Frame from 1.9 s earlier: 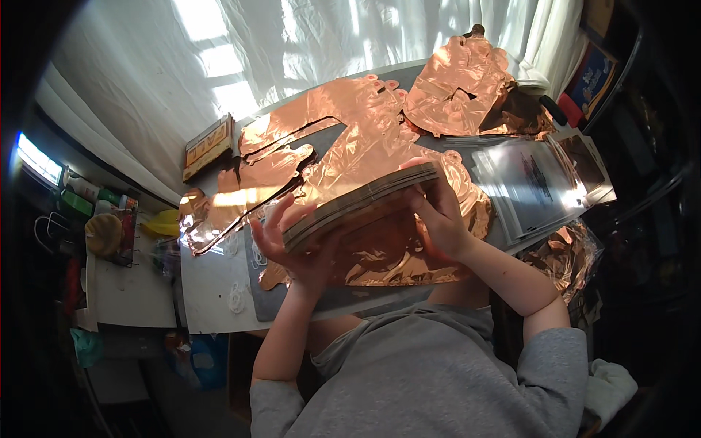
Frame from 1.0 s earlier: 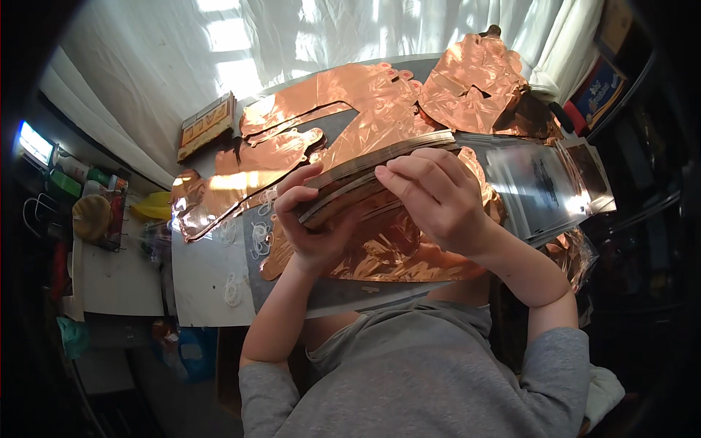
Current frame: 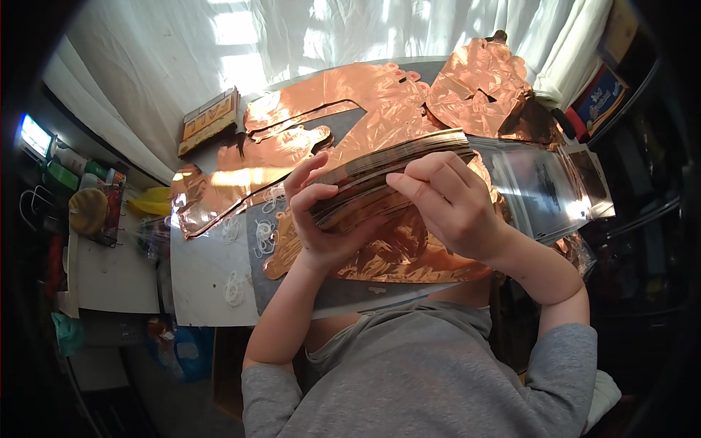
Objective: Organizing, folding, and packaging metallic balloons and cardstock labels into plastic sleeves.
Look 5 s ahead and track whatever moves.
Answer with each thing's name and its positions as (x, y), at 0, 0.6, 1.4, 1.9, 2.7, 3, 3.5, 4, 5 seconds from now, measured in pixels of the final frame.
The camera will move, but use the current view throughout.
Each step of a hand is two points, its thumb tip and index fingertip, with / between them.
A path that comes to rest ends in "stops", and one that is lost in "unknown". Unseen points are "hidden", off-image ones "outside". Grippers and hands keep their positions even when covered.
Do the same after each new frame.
stack of yellow "Hello Fall" cardstock labels: (381, 181) (381, 181) (382, 178) (372, 176) (370, 175) (368, 173) stops
left hand: (384, 217)/(330, 184) (387, 226)/(328, 185) (382, 231)/(327, 192) (374, 216)/(325, 198) (372, 213)/(357, 205) (368, 212)/(355, 212) (366, 212)/(358, 210) (370, 213)/(357, 206) (365, 212)/(358, 201)
right hand: (418, 195)/(401, 180) (420, 212)/(399, 187) (409, 202)/(383, 172) (399, 193)/(397, 182) (407, 197)/(416, 187) (409, 205)/(411, 191) (426, 197)/(414, 193) (407, 194)/(404, 181) (406, 186)/(404, 175)

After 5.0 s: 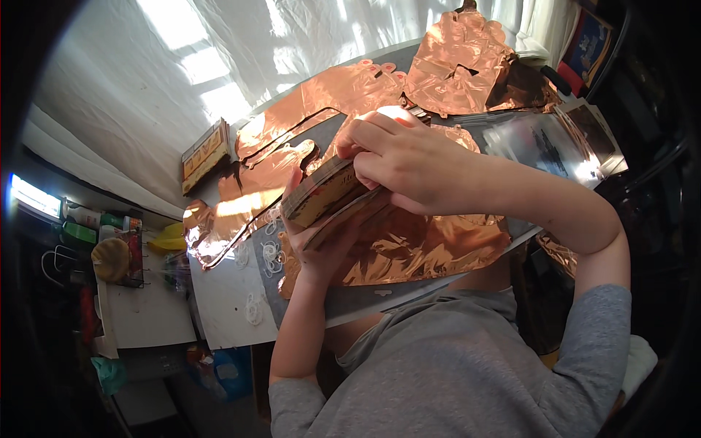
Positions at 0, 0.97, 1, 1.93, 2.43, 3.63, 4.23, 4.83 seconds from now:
stack of yellow "Hello Fall" cardstock labels: (346, 184) (349, 184) (348, 184) (354, 181) (366, 175) (350, 166) (346, 169) (345, 168)
left hand: (360, 217)/(349, 209) (358, 217)/(347, 201) (359, 218)/(347, 200) (365, 218)/(353, 202) (360, 220)/(351, 204) (354, 213)/(335, 196) (356, 211)/(307, 212) (359, 217)/(349, 203)
right hand: (388, 188)/(381, 177) (376, 195)/(383, 194) (376, 195)/(383, 193) (394, 190)/(379, 183) outside (390, 181)/(366, 162) (385, 181)/(377, 171) (379, 173)/(381, 162)

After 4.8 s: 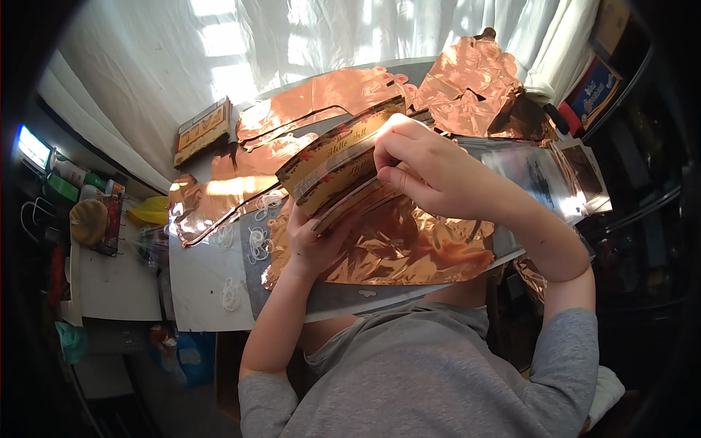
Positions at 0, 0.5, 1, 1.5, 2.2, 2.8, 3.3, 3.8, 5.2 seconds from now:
right hand: (387, 174)/(390, 164) (380, 186)/(391, 170) (399, 190)/(400, 178) (401, 193)/(401, 178) (397, 196)/(393, 172) (394, 178)/(393, 171) (409, 197)/(398, 198) (405, 178)/(404, 167) (394, 178)/(375, 159)

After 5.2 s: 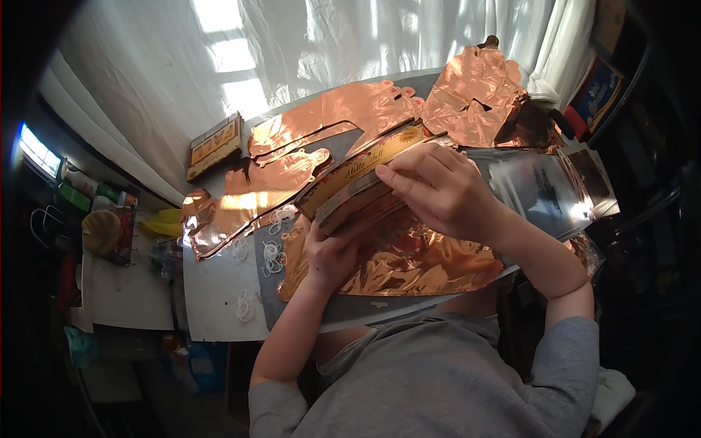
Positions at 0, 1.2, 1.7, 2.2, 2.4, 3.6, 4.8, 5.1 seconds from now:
left hand: (357, 232)/(367, 218) (357, 231)/(353, 212) (358, 232)/(355, 214) (355, 231)/(352, 213) (356, 229)/(355, 211) (364, 236)/(354, 216) (356, 229)/(357, 212) (357, 237)/(367, 220)
right hand: (403, 194)/(385, 176) (393, 205)/(387, 180) (393, 193)/(403, 187) (401, 201)/(405, 186) (410, 188)/(399, 178) (428, 139)/(413, 134) (397, 171)/(385, 161) (405, 185)/(389, 172)

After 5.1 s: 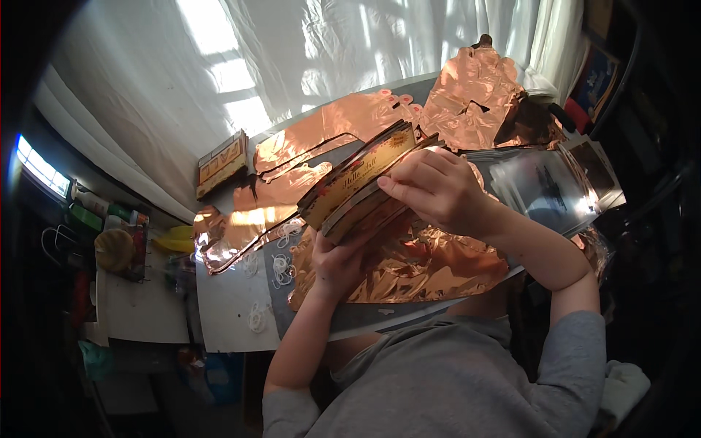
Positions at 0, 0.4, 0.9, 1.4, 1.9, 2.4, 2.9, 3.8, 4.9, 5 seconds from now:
right hand: (403, 194)/(386, 183) (404, 200)/(390, 186) (389, 192)/(394, 179) (385, 191)/(395, 188) (411, 203)/(401, 194) (407, 197)/(391, 187) (400, 196)/(388, 181) (404, 186)/(387, 172) (409, 192)/(398, 171) (413, 195)/(400, 178)

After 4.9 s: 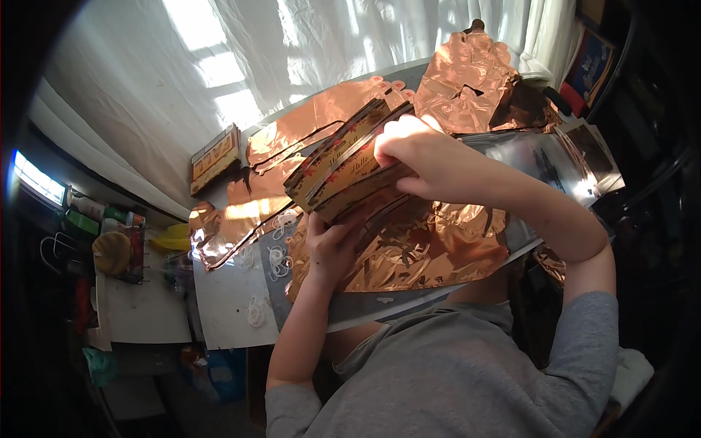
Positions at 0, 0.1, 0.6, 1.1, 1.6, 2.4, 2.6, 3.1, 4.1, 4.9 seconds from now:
stack of yellow "Hello Fall" cardstock labels: (353, 170) (355, 169) (356, 172) (359, 172) (358, 174) (360, 171) (356, 187) (375, 175) stops
small bunch of "Hello Fall" cardstock labels: hidden hidden hidden hidden hidden (380, 181) (405, 111) (365, 141) hidden hidden
left hand: (360, 223)/(364, 210) (359, 223)/(363, 210) (358, 222)/(359, 209) (359, 221)/(361, 208) (358, 220)/(361, 207) (367, 224)/(372, 212) (362, 226)/(368, 211) (366, 228)/(372, 206) (374, 235)/(382, 217) (376, 235)/(386, 212)
right hand: (404, 176)/(391, 155) (408, 179)/(394, 162) (399, 176)/(397, 164) (393, 175)/(386, 164) (393, 172)/(392, 159) (413, 143)/(398, 140) (456, 65)/(435, 54) (390, 118)/(366, 112) (426, 189)/(410, 180) (406, 185)/(413, 175)

